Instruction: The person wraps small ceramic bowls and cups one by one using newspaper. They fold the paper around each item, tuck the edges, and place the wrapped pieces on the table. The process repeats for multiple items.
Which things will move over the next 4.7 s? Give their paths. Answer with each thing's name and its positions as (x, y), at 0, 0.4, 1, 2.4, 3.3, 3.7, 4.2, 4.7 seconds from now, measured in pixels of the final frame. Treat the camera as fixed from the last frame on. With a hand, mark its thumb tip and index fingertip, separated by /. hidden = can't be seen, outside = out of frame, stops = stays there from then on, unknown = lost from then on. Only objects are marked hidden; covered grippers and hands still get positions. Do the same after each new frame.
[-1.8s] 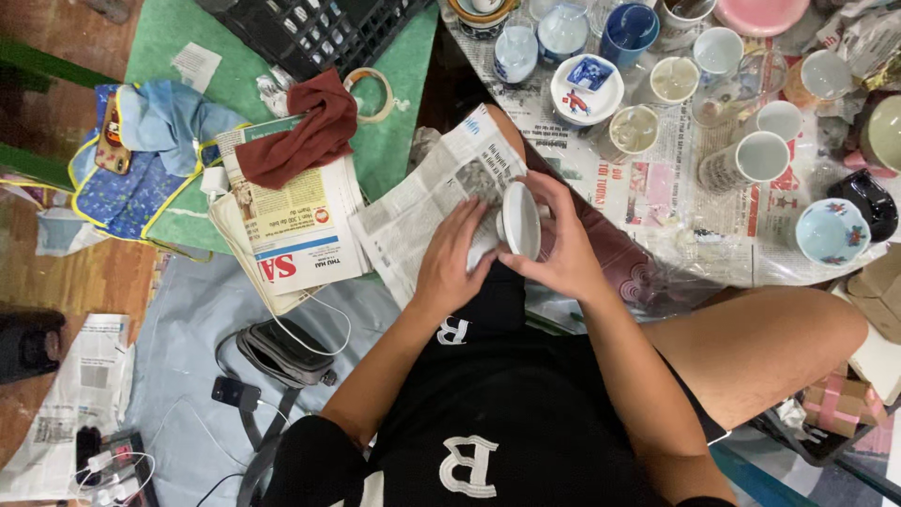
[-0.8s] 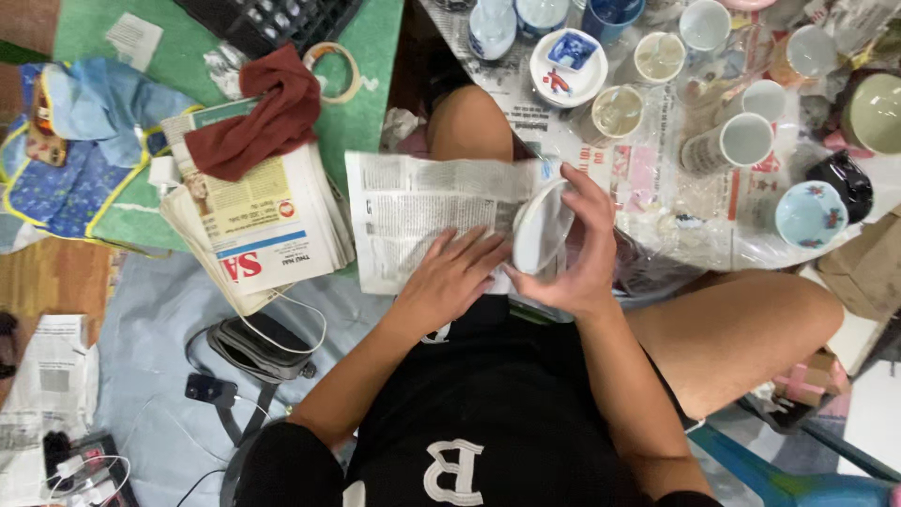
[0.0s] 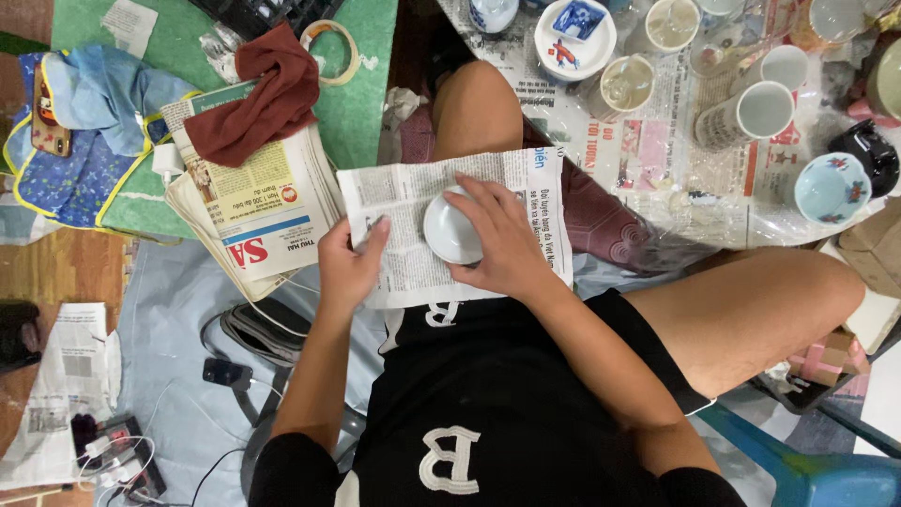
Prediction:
newspaper sheet with small blue lettering: (450, 228) (500, 218) (496, 230) (459, 249) (462, 262) (464, 268) (451, 271) (450, 270)
left hand: (386, 225)/(382, 212) (472, 272)/(464, 223) (473, 272)/(464, 225) (465, 214)/(463, 192) (470, 210)/(476, 195) (461, 241)/(470, 210) (459, 251)/(462, 216) (449, 244)/(454, 213)
right hand: (453, 265)/(449, 194) (459, 275)/(468, 188) (521, 203)/(516, 190) (451, 308)/(464, 219) (516, 305)/(463, 238) (502, 277)/(480, 268) (460, 245)/(467, 227) (466, 232)/(463, 225)

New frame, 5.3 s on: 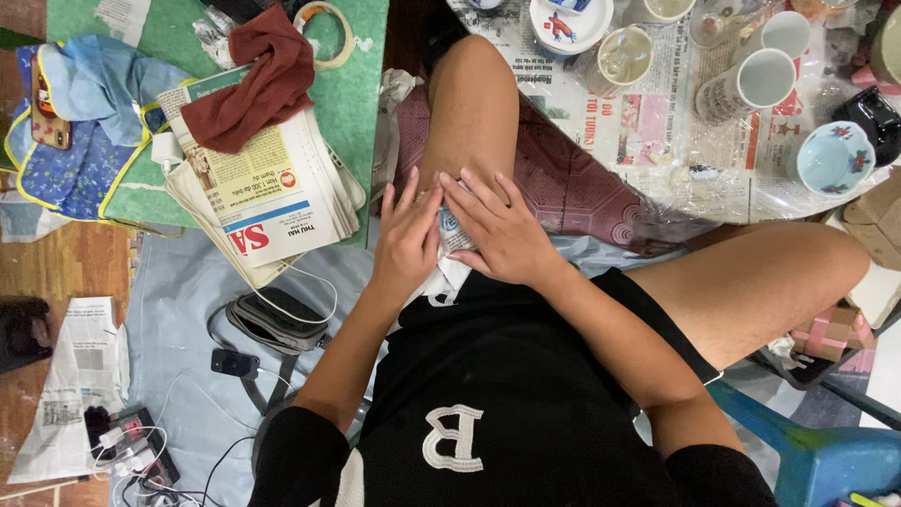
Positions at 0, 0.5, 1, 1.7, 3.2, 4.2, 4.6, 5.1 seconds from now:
newspaper sheet with small blue lettering: (449, 246) (436, 244) (437, 242) (451, 227) (454, 226) (789, 177) (897, 65) outside
left hand: (434, 219)/(439, 182) (410, 227)/(395, 210) (410, 262)/(406, 285) (448, 281)/(451, 241) (446, 249)/(451, 239) (721, 102)/(738, 91) (733, 168)/(758, 144) (730, 192)/(764, 169)
right hand: (450, 260)/(447, 192) (446, 265)/(435, 202) (445, 260)/(436, 203) (459, 282)/(441, 208) (472, 243)/(456, 222) (799, 189)/(797, 187) outside outside

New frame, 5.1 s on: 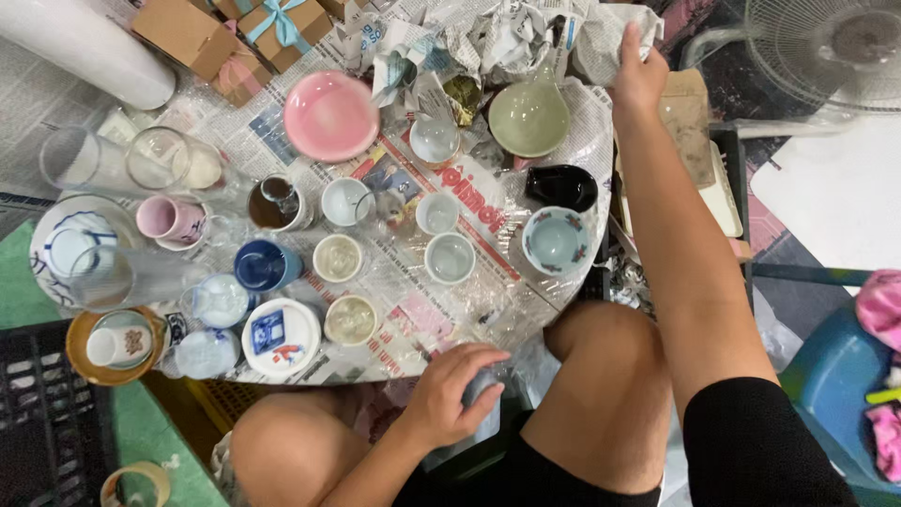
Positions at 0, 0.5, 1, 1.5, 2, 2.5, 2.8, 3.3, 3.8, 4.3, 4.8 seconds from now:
newspaper sheet with small blue lettering: (612, 42) (596, 23) (592, 43) stops
newspaper sheet with large blue headline: hidden hidden hidden hidden hidden hidden hidden outside outside outside (403, 403)
left hand: (497, 388)/(501, 354) (496, 371)/(501, 339) (498, 370)/(508, 338) (416, 428)/(408, 403) outside outside outside outside outside outside (374, 393)/(360, 371)
right hand: (634, 22)/(618, 32) (597, 9)/(620, 5) (613, 21)/outside (417, 367)/(385, 306) outside outside outside outside outside outside (427, 375)/(425, 373)

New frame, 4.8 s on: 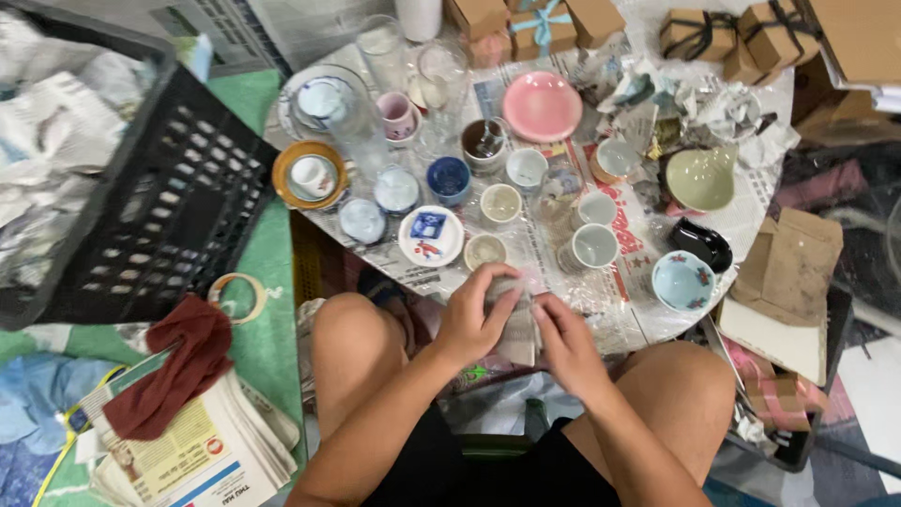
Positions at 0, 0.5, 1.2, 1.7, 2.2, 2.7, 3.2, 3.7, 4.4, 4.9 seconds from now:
newspaper sheet with large blue headline: (515, 321) (504, 317) (543, 287) (521, 299) (516, 327) (499, 328) (467, 379) (398, 401) (398, 370) (406, 340)
left hand: (513, 292)/(509, 270) (510, 276)/(508, 260) (488, 288)/(489, 275) (447, 268)/(454, 261) (432, 270)/(440, 266) (448, 303)/(465, 282) (417, 341)/(421, 320) (382, 357)/(350, 324) (454, 361)/(445, 316) (438, 357)/(432, 324)
right hand: (535, 314)/(529, 315) (520, 333)/(523, 324) (578, 321)/(570, 297) (590, 335)/(562, 312) (581, 310)/(583, 321) (543, 341)/(556, 294) (541, 346)/(529, 334) (458, 352)/(468, 373) (628, 173)/(620, 159) (608, 172)/(608, 161)

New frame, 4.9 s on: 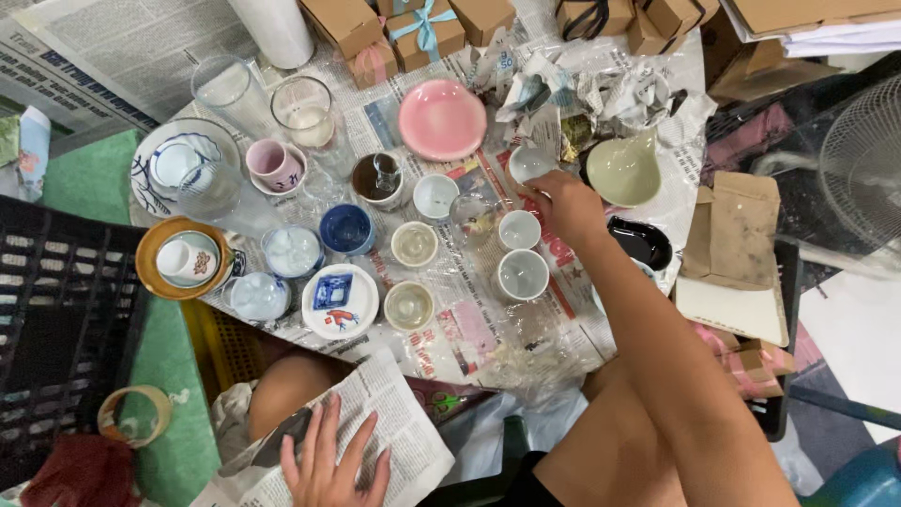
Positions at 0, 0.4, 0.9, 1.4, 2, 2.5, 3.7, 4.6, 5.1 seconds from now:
newspaper sheet with large blue headline: (345, 444) (327, 467) outside outside outside outside outside outside outside
orange cup with white interior: (531, 168) (533, 188) (555, 196) (432, 341) (320, 473) (324, 497) hidden hidden hidden
left hand: (386, 451)/(371, 416) (380, 459)/(368, 428) (382, 483)/(364, 454) (391, 502)/(383, 477) outside outside outside outside/(298, 487) outside/(299, 496)
right hand: (533, 195)/(531, 184) (541, 202)/(543, 187) (568, 204)/(568, 198) (442, 408)/(449, 374) outside outside outside outside outside

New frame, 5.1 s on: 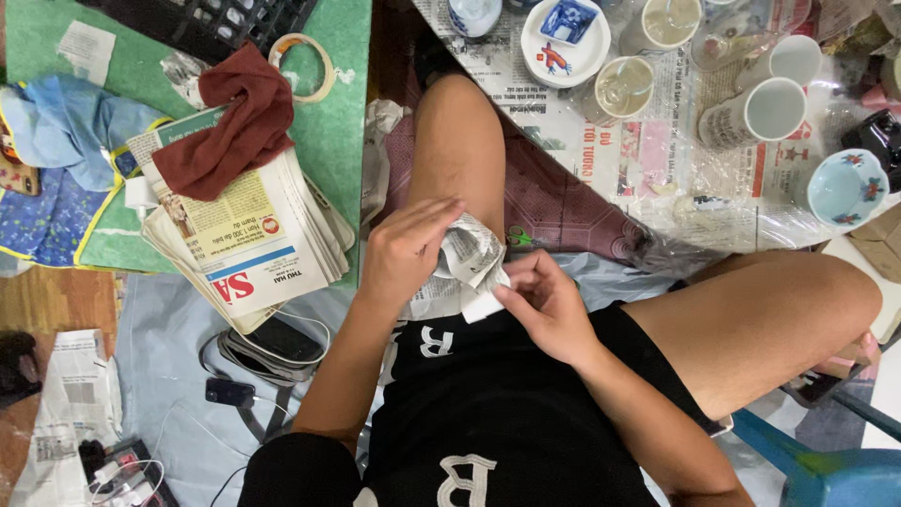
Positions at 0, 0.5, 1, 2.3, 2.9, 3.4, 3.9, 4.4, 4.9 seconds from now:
newspaper sheet with large blue headline: (462, 268) (444, 257) (443, 250) (443, 260) (462, 244) (464, 232) (453, 239) (456, 236) (462, 243)
left hand: (443, 221)/(457, 202) (440, 218)/(450, 188) (432, 218)/(434, 179) (404, 297)/(407, 277) (462, 248)/(457, 236) (456, 249)/(457, 241) (457, 278)/(452, 262) (461, 283)/(427, 215) (468, 252)/(463, 196)
right hand: (496, 288)/(504, 272) (470, 292)/(445, 247) (460, 292)/(440, 254) (466, 276)/(442, 256) (464, 280)/(459, 263) (479, 266)/(466, 250) (476, 277)/(480, 230) (481, 273)/(463, 244) (477, 283)/(476, 262)

